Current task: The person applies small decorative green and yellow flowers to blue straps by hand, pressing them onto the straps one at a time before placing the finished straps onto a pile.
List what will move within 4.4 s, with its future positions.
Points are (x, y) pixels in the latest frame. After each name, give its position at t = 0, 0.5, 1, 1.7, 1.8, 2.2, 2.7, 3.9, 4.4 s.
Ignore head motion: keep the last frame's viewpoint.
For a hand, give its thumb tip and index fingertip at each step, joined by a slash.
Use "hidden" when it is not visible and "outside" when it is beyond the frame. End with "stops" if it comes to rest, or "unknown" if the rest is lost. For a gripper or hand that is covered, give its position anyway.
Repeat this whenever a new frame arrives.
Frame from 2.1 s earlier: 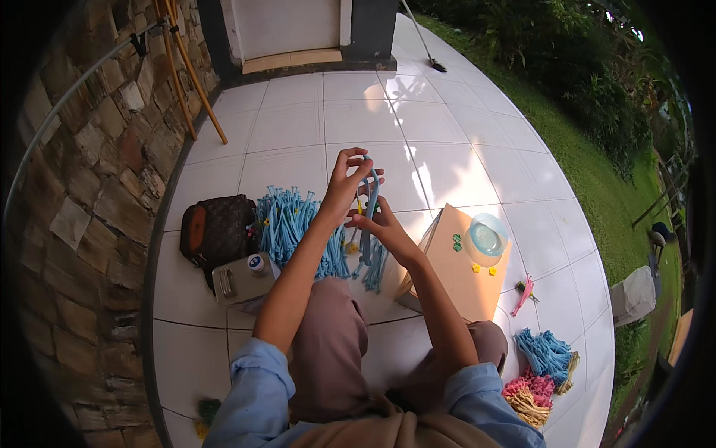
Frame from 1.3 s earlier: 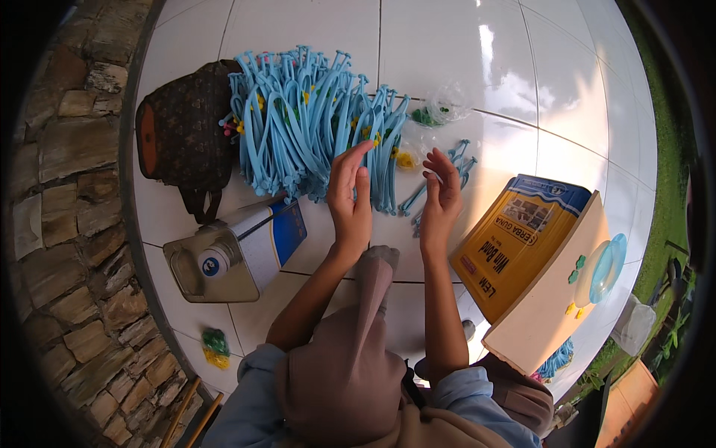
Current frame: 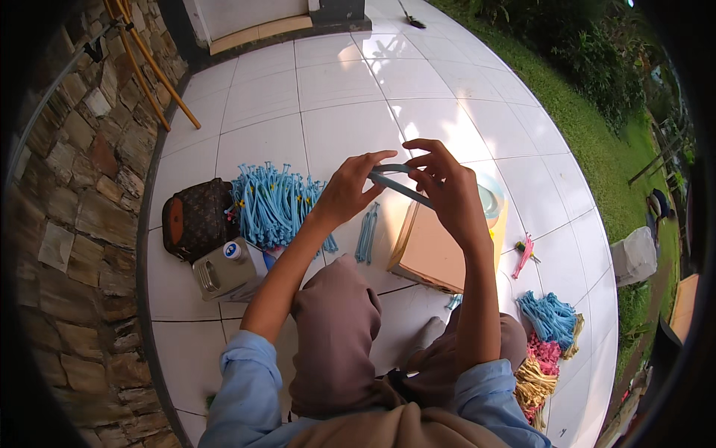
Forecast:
blue sandal straps: (392, 181) (456, 195) (456, 179) (459, 197) (461, 203) (454, 213) (449, 204) (435, 181) (448, 190)
small green flower: (445, 210) (445, 210) (445, 210) (445, 210) (445, 210) (445, 210) (445, 210) (471, 178) (485, 198)
left hand: (382, 186)/(392, 154) (471, 190)/(464, 190) (450, 175)/(456, 174) (462, 193)/(456, 214) (462, 202)/(452, 220) (459, 214)/(444, 227) (453, 202)/(438, 220) (462, 172)/(450, 186) (476, 186)/(468, 194)
right hand: (415, 175)/(412, 147) (536, 222)/(570, 189) (530, 223)/(557, 196) (500, 196)/(501, 172) (495, 194)/(495, 170) (524, 203)/(528, 188) (531, 207)/(539, 194) (469, 188)/(489, 162) (484, 208)/(497, 189)

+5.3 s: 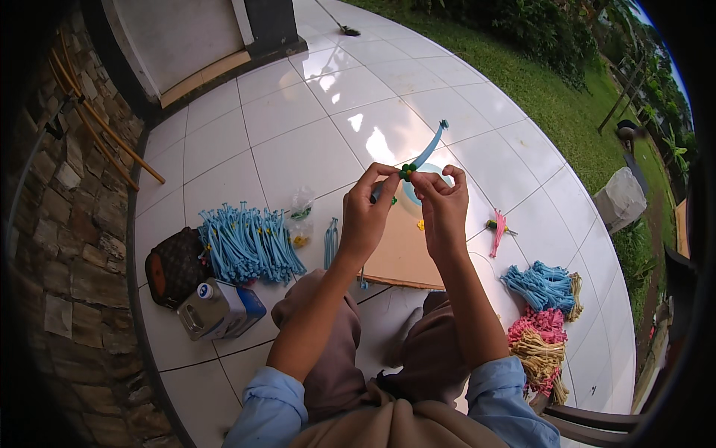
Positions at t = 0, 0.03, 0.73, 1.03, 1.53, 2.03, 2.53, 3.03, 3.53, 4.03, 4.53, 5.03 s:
blue sandal straps: (378, 193) (378, 193) (379, 194) (379, 191) (379, 195) (378, 203) (383, 205) (377, 200) (383, 203) (372, 200) (339, 194) (289, 185)
small green flower: (407, 171) (407, 172) (409, 172) (407, 172) (408, 184) (406, 202) (404, 199) (405, 198) (409, 203) (403, 197) (363, 190) (284, 133)
left hand: (395, 179)/(396, 181) (396, 178)/(397, 179) (398, 179)/(401, 182) (398, 177)/(400, 181) (398, 184)/(396, 185) (401, 200)/(400, 203) (401, 192)/(400, 201) (400, 195)/(398, 201) (404, 197)/(399, 203) (389, 189)/(384, 196) (342, 182)/(346, 197) (280, 168)/(277, 157)
right hand: (416, 174)/(441, 168) (416, 174)/(441, 169) (416, 174)/(441, 165) (420, 170)/(443, 160) (413, 190)/(419, 167) (415, 205)/(424, 187) (415, 204)/(430, 199) (411, 202)/(439, 192) (410, 200)/(430, 175) (405, 190)/(421, 165) (372, 182)/(375, 149) (331, 200)/(334, 179)

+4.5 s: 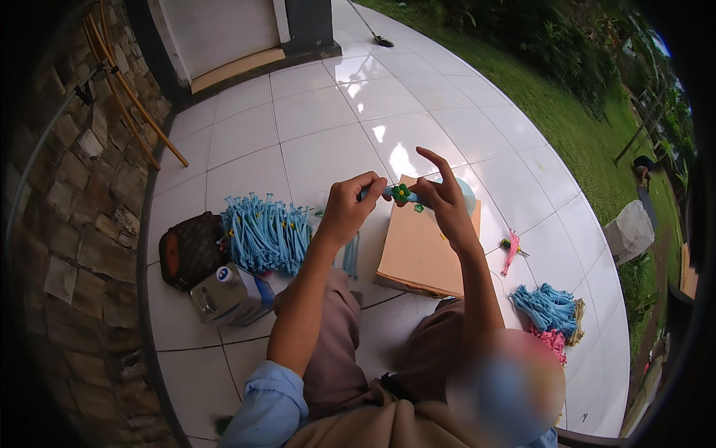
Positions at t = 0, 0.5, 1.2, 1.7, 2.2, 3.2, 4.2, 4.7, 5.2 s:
blue sandal straps: (380, 193) (333, 179) (373, 205) (381, 195) (406, 203) (410, 199) (426, 196) stops
small green flower: (401, 193) (331, 129) (377, 213) (389, 226) (403, 239) (404, 245) hidden hidden hidden
small yellow flower: (443, 235) (443, 235) (443, 235) (443, 235) (443, 235) (444, 222) (461, 190) stops
left hand: (384, 182)/(385, 196) (326, 162)/(324, 151) (364, 208)/(377, 190) (399, 192)/(387, 187) (428, 203)/(407, 198) (430, 199)/(408, 205) (444, 199)/(425, 207) (444, 201)/(426, 208) (445, 207)/(423, 213)
right hand: (414, 185)/(417, 155) (369, 199)/(372, 180) (390, 207)/(395, 173) (438, 197)/(448, 167) (479, 198)/(491, 181) (446, 231)/(441, 223) (464, 194)/(478, 186) (461, 193)/(485, 192) (461, 191)/(488, 195)

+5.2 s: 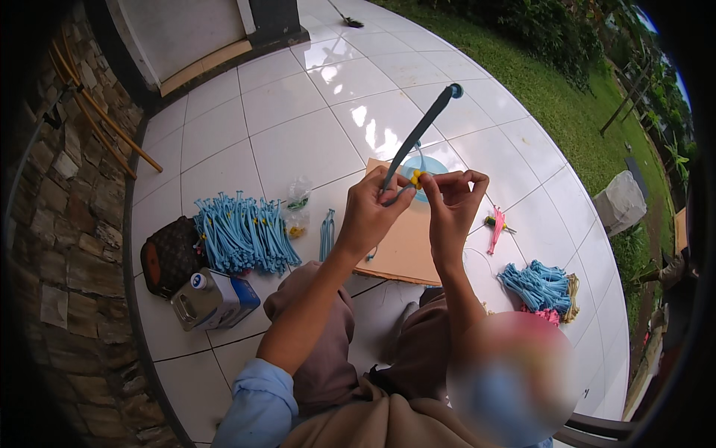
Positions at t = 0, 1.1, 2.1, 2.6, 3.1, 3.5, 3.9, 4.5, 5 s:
blue sandal straps: (386, 188) (384, 188) (343, 176) (272, 180) (267, 235) hidden hidden hidden hidden
blue sandal straps: (327, 235) (327, 235) (327, 235) (327, 235) (327, 235) (329, 237) (326, 221) (331, 122) (429, 225)
small green flower: hidden hidden (344, 186) (270, 178) hidden hidden hidden hidden hidden
small yellow flower: (417, 178) (413, 179) (360, 168) hidden hidden hidden hidden hidden hidden
left hand: (409, 193)/(383, 203) (405, 189)/(381, 202) (309, 143)/(299, 117) (247, 151)/(234, 146) (266, 240)/(256, 228) (325, 249)/(322, 233) (329, 238)/(326, 225) (327, 165)/(316, 139) (408, 218)/(422, 207)
right hand: (425, 176)/(457, 177) (442, 165)/(462, 148) (418, 212)/(415, 207) (270, 211)/(278, 194) (276, 248)/(275, 228) (336, 249)/(344, 239) (330, 240)/(334, 228) (366, 163)/(372, 127) (453, 245)/(475, 212)

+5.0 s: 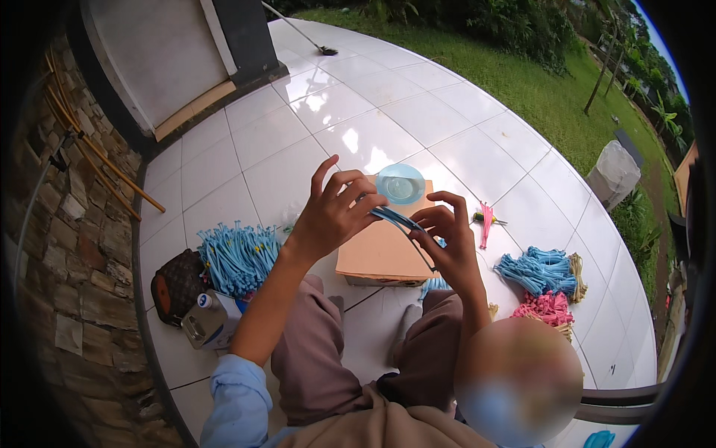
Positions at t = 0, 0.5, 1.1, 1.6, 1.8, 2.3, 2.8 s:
blue sandal straps: (386, 215) (353, 207) (343, 214) (354, 224) (359, 228) (330, 214) (332, 215)
left hand: (371, 214)/(379, 201) (360, 206)/(360, 209) (342, 203)/(344, 208) (381, 228)/(354, 217) (384, 231)/(358, 222) (342, 210)/(337, 211) (351, 207)/(333, 213)
right hand: (414, 231)/(430, 198) (439, 215)/(457, 180) (436, 215)/(469, 179) (448, 212)/(484, 181) (395, 226)/(430, 186) (436, 191)/(443, 178) (422, 221)/(423, 201)

